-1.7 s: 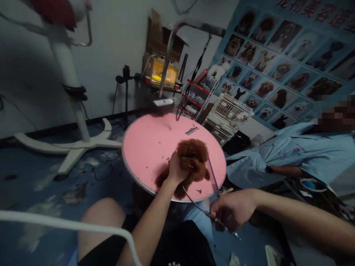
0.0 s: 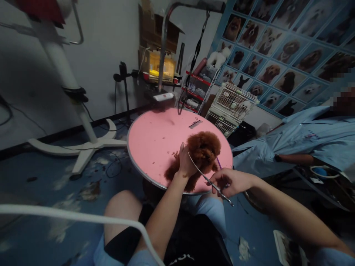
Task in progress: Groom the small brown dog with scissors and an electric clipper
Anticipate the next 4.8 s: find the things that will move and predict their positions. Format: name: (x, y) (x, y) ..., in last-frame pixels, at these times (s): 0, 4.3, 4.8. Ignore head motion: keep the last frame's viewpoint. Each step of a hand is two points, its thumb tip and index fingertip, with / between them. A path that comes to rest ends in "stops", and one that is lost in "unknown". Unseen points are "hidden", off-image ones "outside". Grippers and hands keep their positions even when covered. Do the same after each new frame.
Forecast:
curved silver grooming scissors: (210, 182) (199, 177) (211, 180)
right hand: (220, 201)/(214, 194) (185, 178)/(194, 171) (196, 179)/(203, 173)

